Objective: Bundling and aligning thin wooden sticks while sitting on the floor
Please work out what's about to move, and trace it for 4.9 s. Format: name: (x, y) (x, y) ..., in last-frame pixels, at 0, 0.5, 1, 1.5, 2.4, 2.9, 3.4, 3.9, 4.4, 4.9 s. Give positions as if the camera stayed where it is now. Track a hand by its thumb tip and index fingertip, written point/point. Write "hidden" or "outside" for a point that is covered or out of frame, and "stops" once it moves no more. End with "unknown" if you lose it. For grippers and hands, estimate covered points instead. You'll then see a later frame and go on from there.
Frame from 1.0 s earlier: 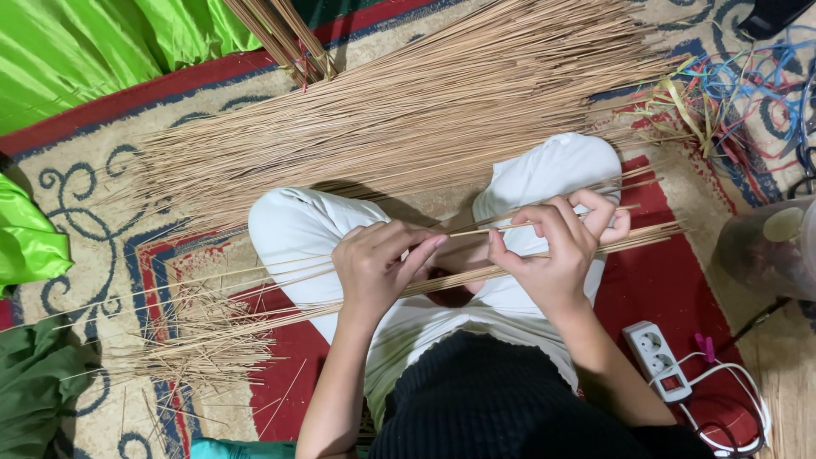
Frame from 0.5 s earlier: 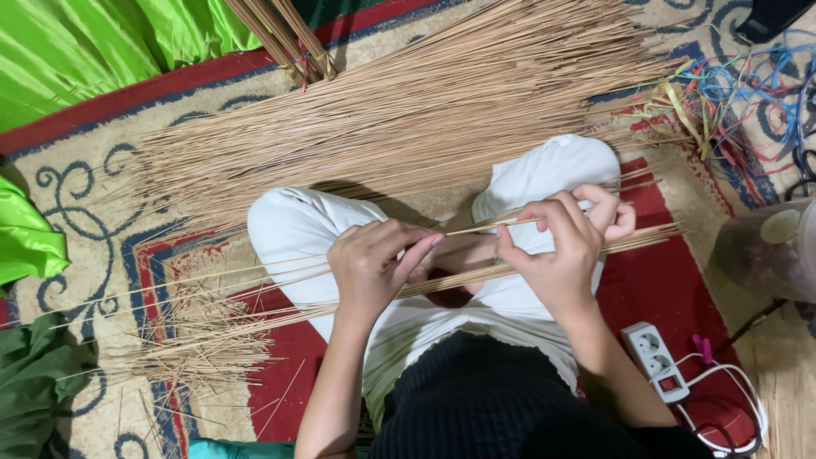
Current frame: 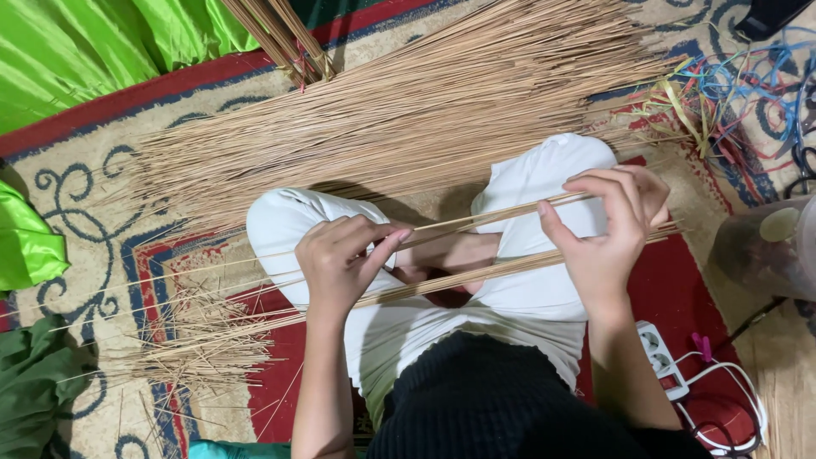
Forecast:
long thin wooden stick: (319, 246) (313, 247) (315, 251) (314, 252) (318, 253) (315, 255) (313, 231) (342, 194) (334, 220) (367, 240)
left hand: (402, 232)/(395, 236) (413, 230)/(407, 233) (415, 230)/(415, 233) (416, 230)/(414, 237) (417, 233)/(415, 238) (414, 233)/(413, 239) (406, 217)/(404, 206) (303, 237)/(323, 252) (338, 210)/(370, 221) (414, 225)/(430, 226)
right hand: (535, 197)/(563, 189) (530, 211)/(547, 203) (553, 206)/(530, 200) (534, 208)/(526, 204) (502, 227)/(504, 234) (542, 200)/(504, 209) (559, 192)/(542, 193) (640, 176)/(630, 179) (645, 177)/(636, 182) (548, 195)/(548, 198)

